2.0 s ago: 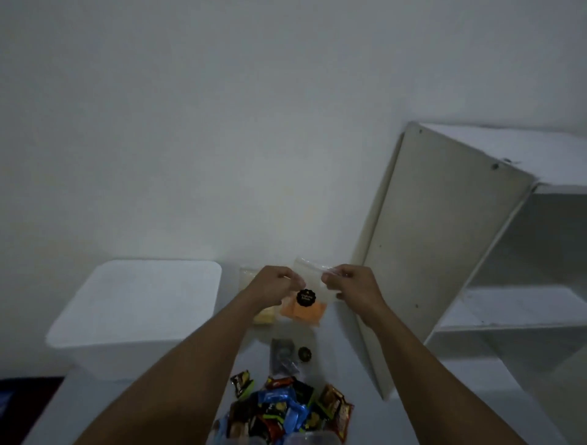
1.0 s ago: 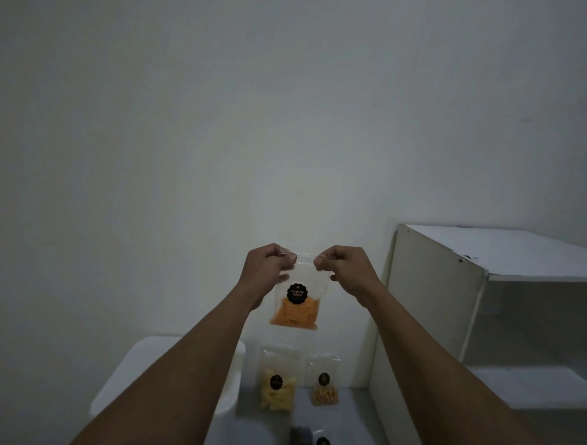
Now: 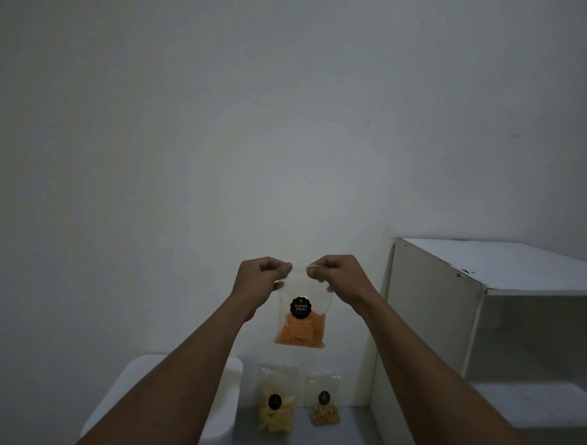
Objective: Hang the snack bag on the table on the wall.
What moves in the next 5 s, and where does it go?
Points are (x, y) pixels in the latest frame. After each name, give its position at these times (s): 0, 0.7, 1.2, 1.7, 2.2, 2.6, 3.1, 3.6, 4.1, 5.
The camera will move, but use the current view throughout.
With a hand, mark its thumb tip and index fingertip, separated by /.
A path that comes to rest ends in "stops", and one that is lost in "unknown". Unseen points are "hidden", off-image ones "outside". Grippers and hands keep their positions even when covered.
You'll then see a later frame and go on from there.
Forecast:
clear bag of orange snacks: (301, 310) (294, 301) (297, 307) (303, 310) (305, 316) (302, 320) (305, 320) (291, 325) (288, 387) (274, 423)
left hand: (289, 266)/(288, 270) (293, 257)/(290, 264) (303, 266)/(302, 268) (303, 263)/(305, 272) (300, 267)/(290, 278) (299, 280)/(299, 284) (302, 287)/(306, 289) (297, 294)/(298, 296) (280, 367)/(281, 372) (263, 419)/(255, 418)
right hand: (309, 270)/(308, 271) (318, 269)/(316, 273) (324, 273)/(325, 277) (326, 276)/(326, 277) (321, 280)/(316, 280) (315, 288)/(311, 284) (315, 295)/(309, 299) (298, 318)/(304, 320) (306, 370)/(302, 369) (297, 417)/(296, 411)

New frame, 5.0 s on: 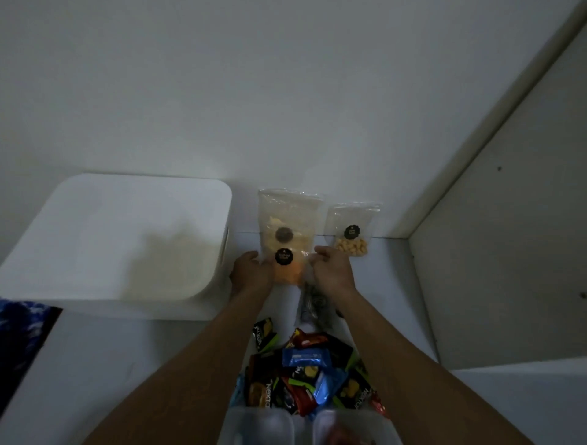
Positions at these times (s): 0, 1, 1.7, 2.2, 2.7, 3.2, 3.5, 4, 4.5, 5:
clear bag of dark cookies: (317, 308) (362, 318) (423, 327) hidden hidden hidden hidden (540, 214) (470, 216) (473, 212)
left hand: (269, 257)/(260, 253) (343, 299)/(346, 289) (358, 236)/(343, 223) (419, 64)/(399, 70) unknown
right hand: (315, 258)/(314, 248) (391, 309)/(392, 303) (414, 216)/(412, 210) (554, 55)/(525, 73) unknown

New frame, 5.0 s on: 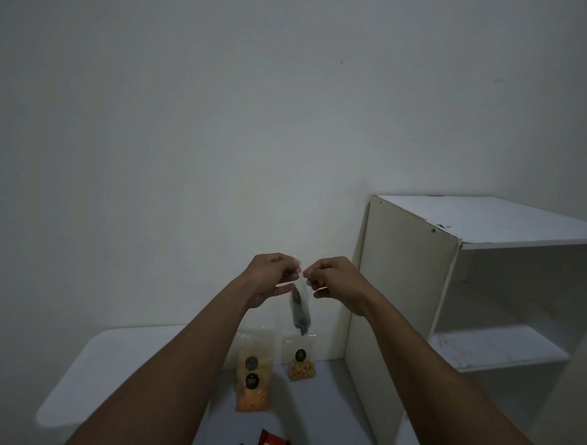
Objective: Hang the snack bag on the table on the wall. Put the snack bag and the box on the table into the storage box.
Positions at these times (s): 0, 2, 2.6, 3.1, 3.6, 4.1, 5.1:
clear bag of dark cookies: (300, 305) (303, 365) stops
white plastic lid: (119, 371) (119, 371) (119, 371) (119, 371) (143, 370) (140, 362) (86, 409)
left hand: (296, 264)/(300, 266) (290, 365)/(285, 359) (260, 324)/(248, 321) (124, 344)/(111, 333) (94, 375)/(73, 377) (93, 366)/(69, 359) (0, 418)/(1, 389)
right hand: (312, 276)/(305, 280) (315, 365)/(317, 352) (285, 327)/(295, 329) (183, 335)/(209, 336) (183, 361)/(211, 357) (178, 356)/(211, 347) (156, 396)/(177, 382)

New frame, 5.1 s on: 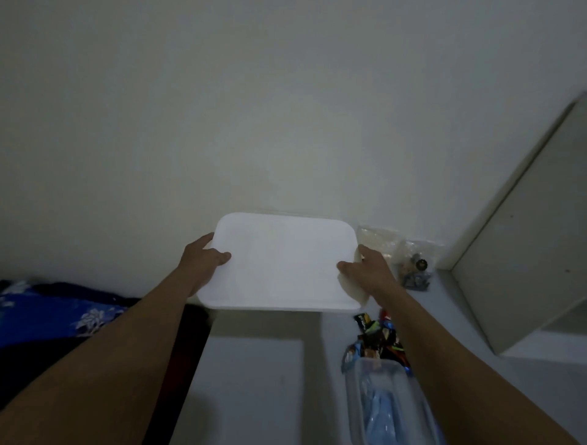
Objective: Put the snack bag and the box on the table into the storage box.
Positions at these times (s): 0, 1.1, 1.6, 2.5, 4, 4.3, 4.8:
clear bag of orange snacks: (369, 282) (369, 282) (369, 282) (369, 282) (386, 275) (395, 265) (373, 213)
clear bag of dark cookies: (419, 268) (419, 268) (419, 268) (419, 268) (417, 274) (430, 264) (427, 221)
white plastic lid: (284, 261) (260, 394) (258, 394) (291, 321) stops
left hand: (229, 255)/(217, 236) (219, 392)/(201, 366) (229, 377)/(218, 350) (404, 272)/(391, 259) (381, 259)/(384, 252) (395, 244)/(401, 240) (366, 190)/(382, 179)
right hand: (340, 263)/(349, 257) (299, 399)/(325, 374) (297, 402)/(316, 381) (434, 287)/(439, 285) (441, 255)/(433, 247) (449, 245)/(434, 235) (458, 191)/(435, 177)

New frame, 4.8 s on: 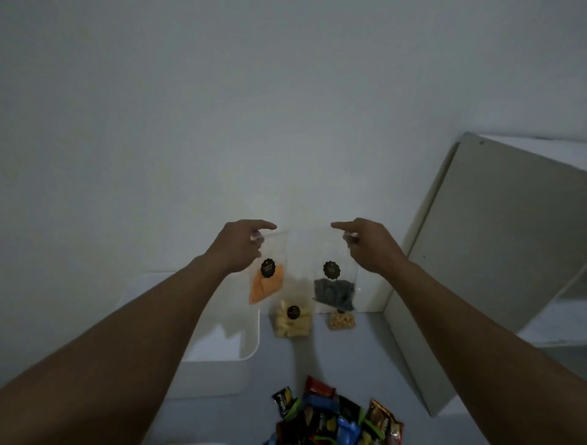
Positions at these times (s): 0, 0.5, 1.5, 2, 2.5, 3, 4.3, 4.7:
clear bag of orange snacks: (268, 271) (171, 276) (213, 327) (230, 330) (230, 335) stops
clear bag of dark cookies: (332, 273) (235, 277) (228, 304) stops
clear bag of yellow snack sticks: (293, 313) (293, 313) (293, 313) (293, 313) (293, 313) (293, 313) (286, 277) (213, 273)
small clear bag of nuts: (341, 317) (341, 317) (341, 317) (341, 317) (341, 317) (341, 317) (340, 284) (280, 281)
left hand: (256, 244)/(274, 230) (151, 249)/(177, 239) (197, 305)/(212, 302) (224, 306)/(218, 293) (246, 275)/(244, 271) (296, 292)/(289, 282) (267, 253)/(280, 235) (198, 232)/(204, 235)
right hand: (357, 239)/(332, 223) (252, 246)/(229, 231) (254, 289)/(255, 275) (253, 298)/(257, 277) (277, 285)/(286, 276) (346, 303)/(351, 283) (358, 270)/(341, 257) (292, 253)/(279, 243)

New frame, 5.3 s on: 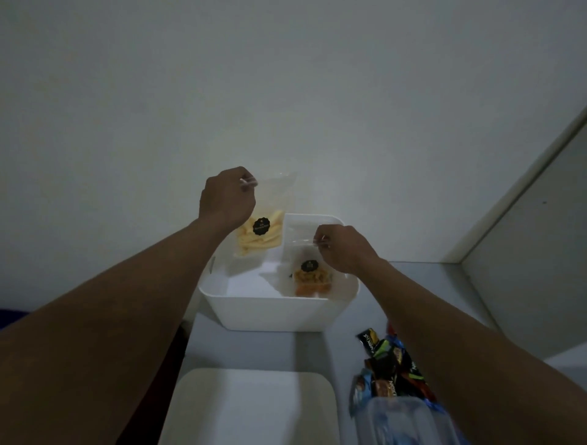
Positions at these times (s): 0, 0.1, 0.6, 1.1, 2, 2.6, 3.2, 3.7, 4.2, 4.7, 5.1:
clear bag of yellow snack sticks: (262, 222) (263, 228) (268, 239) (284, 224) (311, 284) (323, 276) stops
small clear bag of nuts: (310, 267) (308, 274) (311, 282) (311, 282) hidden hidden hidden hidden hidden hidden hidden
clear box of light blue packets: (402, 424) (402, 424) (402, 424) (402, 424) (402, 424) (402, 424) (402, 424) outside (452, 422) (483, 440) outside
left hand: (244, 182)/(255, 184) (243, 191)/(254, 192) (248, 208)/(261, 208) (267, 187)/(280, 187) (301, 262)/(301, 257) (329, 252)/(315, 241) (399, 421)/(373, 394) outside outside/(456, 407) outside/(473, 412) outside/(482, 411)
right hand: (324, 245)/(316, 242) (321, 256)/(310, 251) (333, 251)/(330, 236) (352, 254)/(350, 234) (349, 255)/(347, 233) (369, 266)/(376, 259) (436, 430)/(429, 416) outside/(428, 432) (504, 444)/(501, 406) outside/(535, 422) outside/(536, 418)

